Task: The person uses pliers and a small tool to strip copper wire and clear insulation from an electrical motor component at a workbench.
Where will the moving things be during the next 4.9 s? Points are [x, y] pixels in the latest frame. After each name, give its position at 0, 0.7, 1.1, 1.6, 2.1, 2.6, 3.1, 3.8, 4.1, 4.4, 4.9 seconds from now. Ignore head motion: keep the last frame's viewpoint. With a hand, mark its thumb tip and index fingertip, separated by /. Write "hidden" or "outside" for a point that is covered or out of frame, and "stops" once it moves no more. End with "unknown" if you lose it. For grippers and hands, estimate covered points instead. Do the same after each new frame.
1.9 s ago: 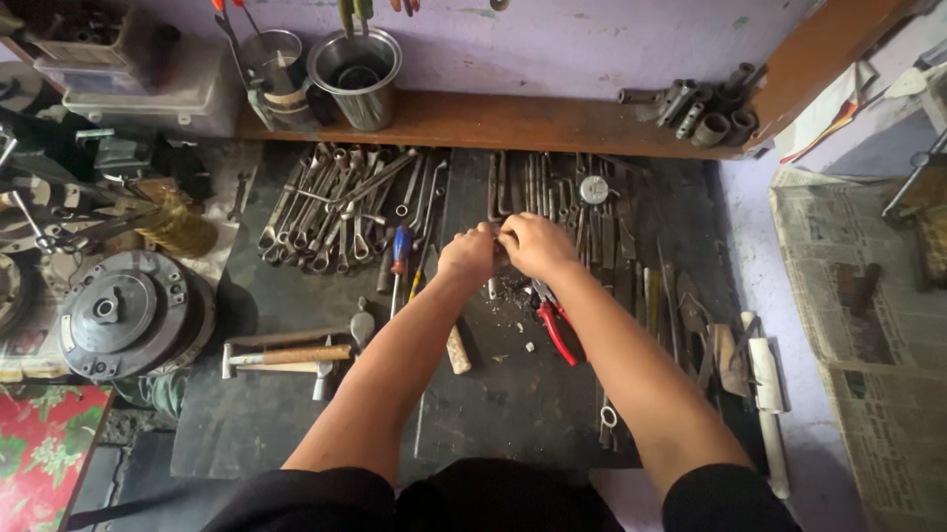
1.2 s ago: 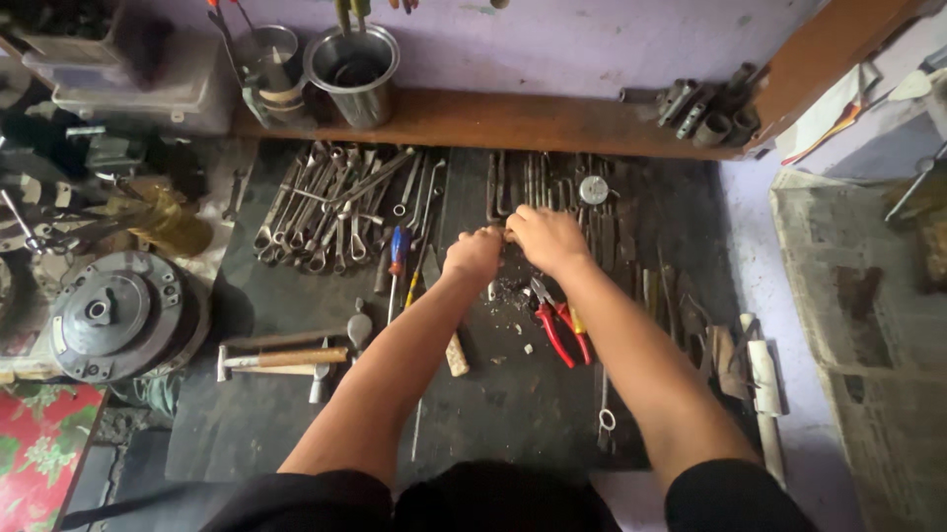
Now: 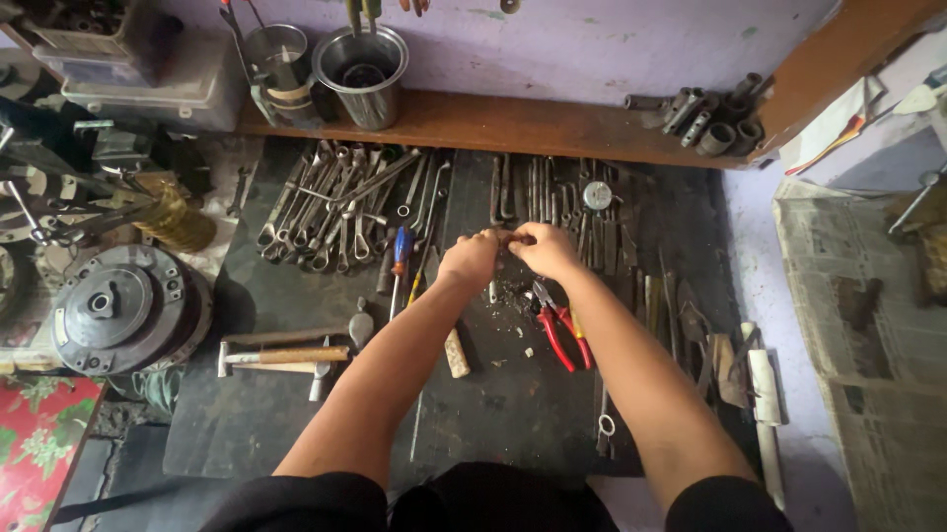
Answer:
red-handled pliers: [556, 322] [556, 322] [550, 318] [568, 306] [567, 304] [585, 307] [550, 275] [531, 259] [529, 273] [546, 263] [578, 313]
right hand: [510, 246]/[515, 237] [514, 232]/[510, 211] [550, 355]/[548, 287] [568, 312]/[572, 281] [553, 335]/[574, 297] [582, 302]/[576, 303] [567, 298]/[553, 283] [560, 283]/[558, 277] [536, 296]/[519, 286] [548, 284]/[533, 255] [585, 330]/[558, 305]

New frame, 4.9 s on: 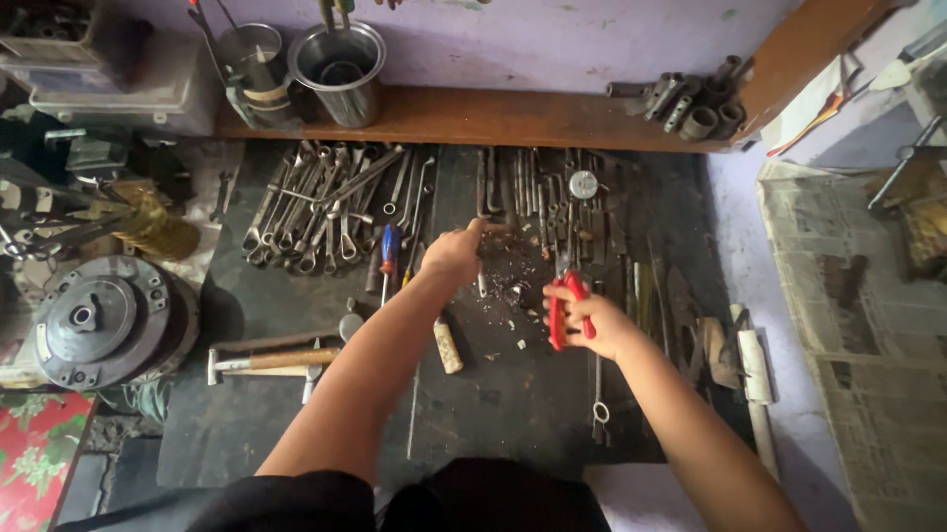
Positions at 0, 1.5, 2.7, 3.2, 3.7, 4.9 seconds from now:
red-handled pliers: [568, 300] [552, 316] [550, 296] [536, 312] [535, 320] [535, 320]
small yellow-handled screwdriver: [572, 304] [572, 304] [572, 304] [572, 304] [573, 277] [553, 297]
copper-wound motor stator: [491, 236] [509, 264] [500, 252] [491, 249] stops
left hand: [472, 260]/[480, 221] [513, 289]/[511, 234] [500, 251]/[473, 233] [487, 249]/[463, 227] [484, 250]/[462, 233] [487, 256]/[463, 246]
right hand: [575, 317]/[548, 293] [558, 350]/[542, 322] [571, 325]/[563, 292] [563, 345]/[545, 313] [553, 300]/[570, 286] [570, 314]/[568, 298]

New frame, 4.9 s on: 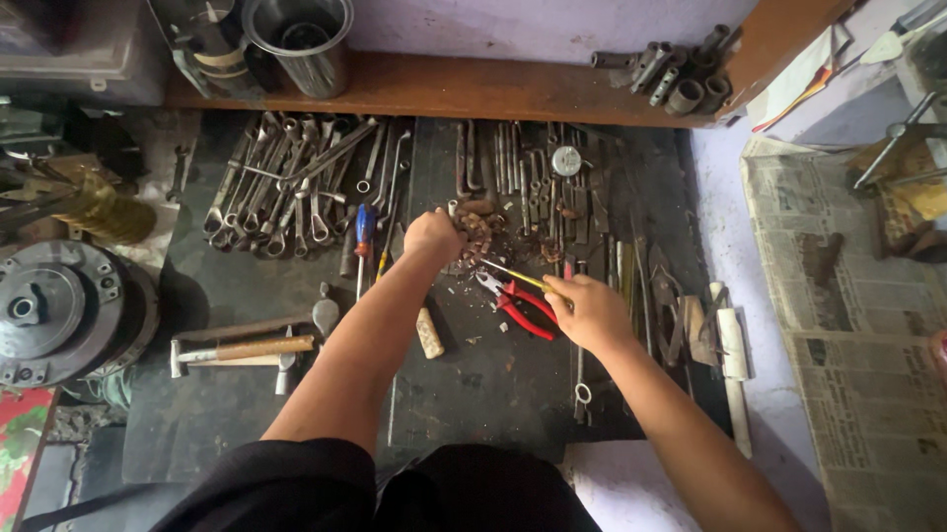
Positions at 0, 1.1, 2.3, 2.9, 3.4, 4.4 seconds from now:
left hand: [466, 236]/[441, 226] [465, 231]/[435, 212] [479, 278]/[430, 205] [484, 275]/[436, 202] [478, 276]/[431, 201] [473, 282]/[434, 204]
right hand: [549, 295]/[547, 278] [533, 279]/[537, 283] [510, 242]/[514, 229] [527, 300]/[535, 297] [543, 303]/[545, 287] [546, 287]/[543, 268]

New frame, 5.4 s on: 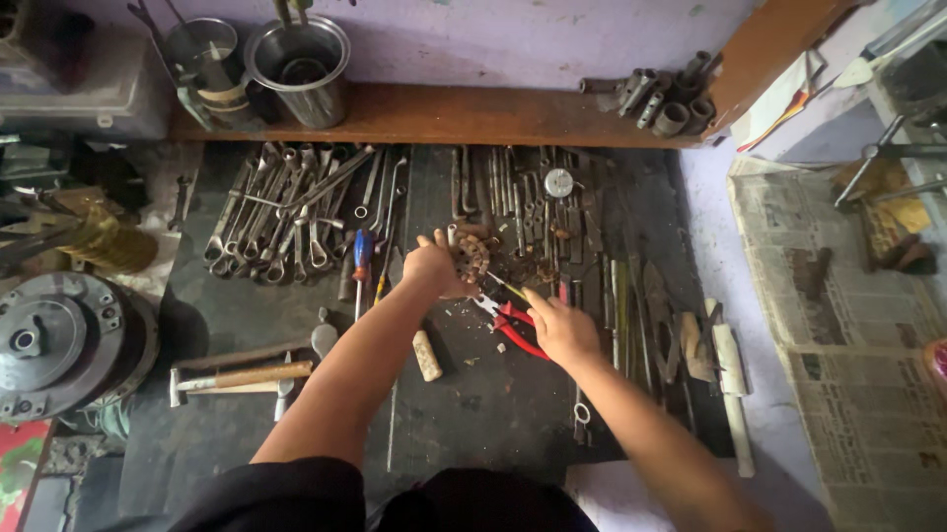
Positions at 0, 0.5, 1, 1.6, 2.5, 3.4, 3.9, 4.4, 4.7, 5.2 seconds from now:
red-handled pliers: [511, 322] [511, 322] [511, 322] [506, 306] [513, 300] [510, 297] [508, 299] [505, 286] [511, 292] [506, 299]
small yellow-handled screwdriver: [515, 291] [516, 270] [499, 280] [563, 248] stops
right hand: [532, 311]/[527, 290] [533, 284]/[525, 270] [527, 274]/[520, 276] [522, 337]/[527, 295] [516, 319]/[522, 314] [511, 312]/[516, 309] [503, 313]/[512, 314] [513, 308]/[511, 309] [513, 311]/[527, 300] [501, 326]/[508, 305]

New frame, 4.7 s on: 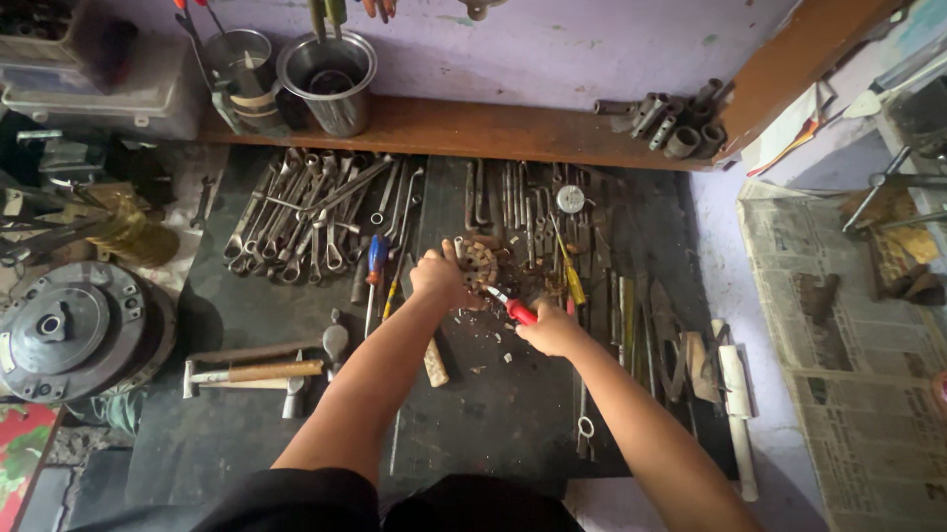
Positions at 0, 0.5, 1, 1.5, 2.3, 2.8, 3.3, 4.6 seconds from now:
right hand: [519, 329]/[532, 318] [506, 343]/[514, 323] [520, 335]/[532, 318] [534, 345]/[536, 323] [525, 332]/[505, 325] [512, 329]/[533, 303] [498, 338]/[532, 341] [544, 340]/[518, 325]

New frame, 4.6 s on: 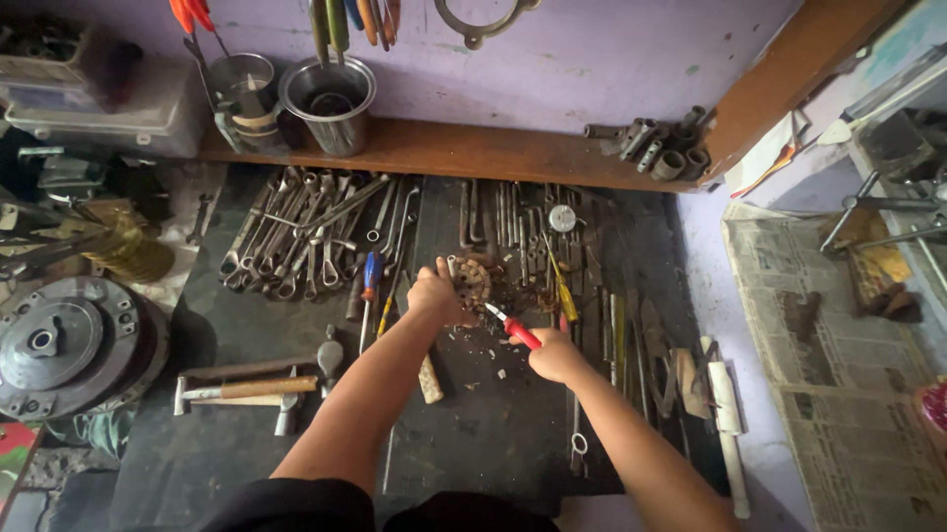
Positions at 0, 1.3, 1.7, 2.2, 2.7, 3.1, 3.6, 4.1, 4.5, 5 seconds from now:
red-handled pliers: [516, 330] [502, 326] [500, 326] [502, 329] [506, 335] [495, 345] [517, 331] [517, 327] [507, 327] [505, 328]
right hand: [538, 355]/[513, 341] [523, 350]/[508, 342] [513, 347]/[501, 342] [492, 354]/[520, 345] [511, 357]/[524, 331] [511, 356]/[511, 336] [533, 355]/[523, 350] [534, 349]/[520, 348] [527, 352]/[513, 348] [519, 347]/[511, 354]

